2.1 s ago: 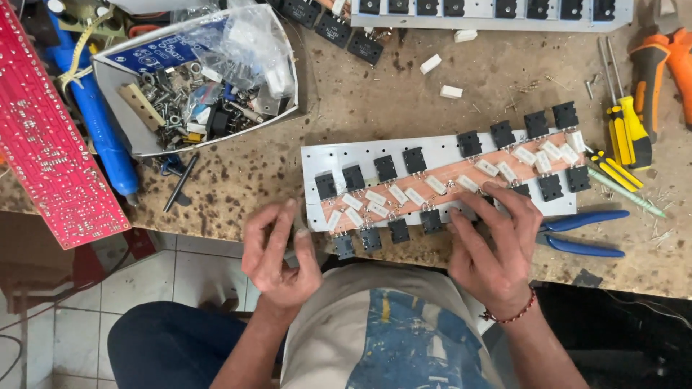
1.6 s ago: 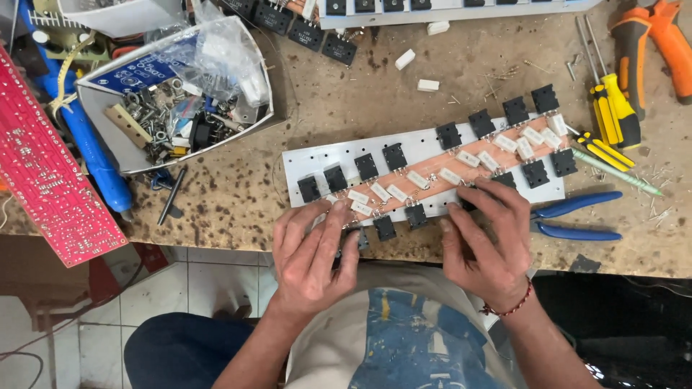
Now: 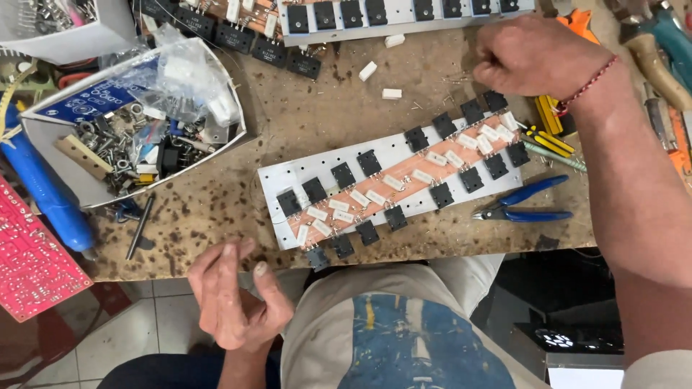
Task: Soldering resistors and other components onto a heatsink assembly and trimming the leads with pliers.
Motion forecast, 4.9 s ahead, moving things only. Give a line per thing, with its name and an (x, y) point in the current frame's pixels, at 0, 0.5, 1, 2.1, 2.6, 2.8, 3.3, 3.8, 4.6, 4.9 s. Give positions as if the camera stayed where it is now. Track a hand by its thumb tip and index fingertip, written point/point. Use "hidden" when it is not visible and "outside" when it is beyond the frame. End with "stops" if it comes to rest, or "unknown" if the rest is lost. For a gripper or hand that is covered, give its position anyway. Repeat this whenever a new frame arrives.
blue-handled cutting pliers: (515, 205) (515, 205) (515, 205) (518, 209) (560, 269) (455, 312) (406, 323) (407, 326) (411, 317) (412, 315)
small resistor with wire leads: hidden (369, 266) (359, 275) (400, 293) (404, 313) (388, 309) (388, 284) stops
left hand: (254, 264)/(229, 247) (352, 295)/(345, 272) (351, 291)/(342, 273) (386, 300)/(389, 292) (388, 317)/(382, 305) (378, 310)/(375, 301) (379, 288)/(386, 276) (376, 288)/(380, 273) stops
right hand: (488, 65)/(494, 70) (399, 261)/(384, 257) (377, 279)/(372, 262) (516, 229)/(527, 194) (559, 290)/(548, 248) (443, 324)/(440, 329) (424, 321)/(414, 361) (421, 318)/(416, 363) (423, 315)/(435, 353) (425, 312)/(440, 352)

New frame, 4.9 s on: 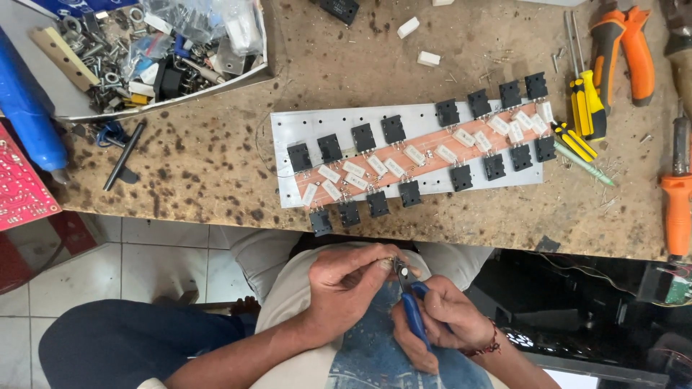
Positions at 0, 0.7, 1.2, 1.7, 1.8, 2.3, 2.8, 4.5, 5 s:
blue-handled cutting pliers: (412, 296) (527, 217) (535, 201) stops
orange-handled soldering iron: (678, 191) (678, 191) (678, 191) (678, 191) (678, 191) (678, 191) (678, 191) (688, 192) (594, 222)
small resistor with wire leads: (393, 260) (396, 291) (316, 228) (336, 217) (330, 212) (315, 205) (317, 211) hidden hidden
left hand: (385, 264)/(390, 249) (389, 300)/(391, 292) (299, 238)/(311, 229) (319, 220)/(332, 222) (324, 219)/(335, 213) (312, 200)/(316, 195) (312, 185)/(341, 162) (203, 179)/(207, 169) (224, 154)/(210, 132)
right hand: (428, 295)/(435, 336) (509, 239)/(550, 232) (476, 235)/(484, 230) (340, 227)/(337, 215) (332, 223)/(330, 206) (317, 213)/(326, 163) (321, 223)/(322, 156) outside unknown

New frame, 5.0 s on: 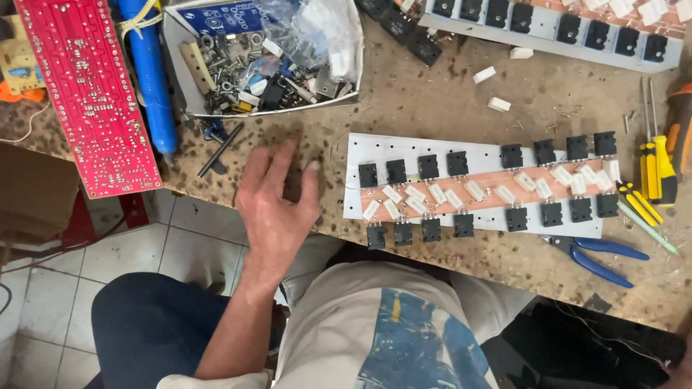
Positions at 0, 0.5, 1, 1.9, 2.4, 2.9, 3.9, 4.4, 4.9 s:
orange-handled soldering iron: (650, 279) (556, 287) (477, 293) (454, 290) stops
thin solder wire: hidden (335, 173) (321, 172) stops
left hand: (307, 162)/(299, 142) (356, 182)/(358, 173) (346, 216)/(338, 211) (340, 217)/(342, 209) (333, 220)/(345, 206) (340, 219)/(349, 207) (345, 219)/(358, 208) (353, 219)/(363, 209) (354, 221)/(360, 214)

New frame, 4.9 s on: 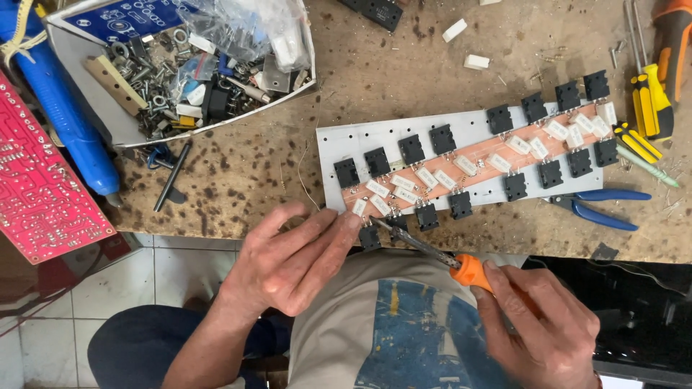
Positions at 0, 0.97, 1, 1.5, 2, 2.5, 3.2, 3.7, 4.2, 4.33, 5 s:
orange-handled soldering iron: (469, 271) (488, 263) (488, 263) (507, 269) (501, 267) (496, 270) (486, 276) (474, 274) (469, 272) (468, 272) (464, 269)
thin solder wire: (301, 176) (305, 200) (305, 200) (304, 182) (307, 188) hidden hidden hidden (303, 146) (303, 146) hidden
left hand: (348, 231)/(354, 222) (218, 198)/(197, 174) (234, 196)/(215, 170) (286, 180)/(261, 140) (286, 179)/(281, 140) (315, 211)/(318, 186) (341, 187)/(372, 161) (357, 175)/(391, 162) (373, 182)/(398, 168) stops
right hand: (481, 284)/(486, 267) (499, 280)/(507, 258) (499, 282)/(508, 258) (513, 288)/(525, 264) (505, 281)/(520, 265) (504, 296)/(519, 268) (493, 296)/(508, 272) (480, 292)/(491, 267) (478, 286)/(487, 266) (478, 287)/(487, 265) (474, 284)/(482, 263)

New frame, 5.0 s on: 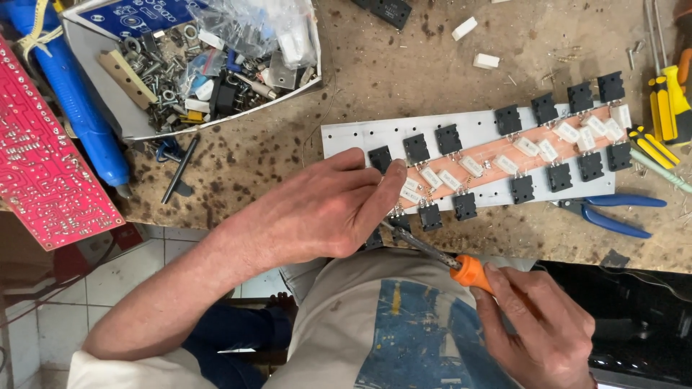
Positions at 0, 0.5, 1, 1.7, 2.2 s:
right hand: (478, 288)/(488, 266) (479, 284)/(488, 272) (480, 283)/(487, 277) stops

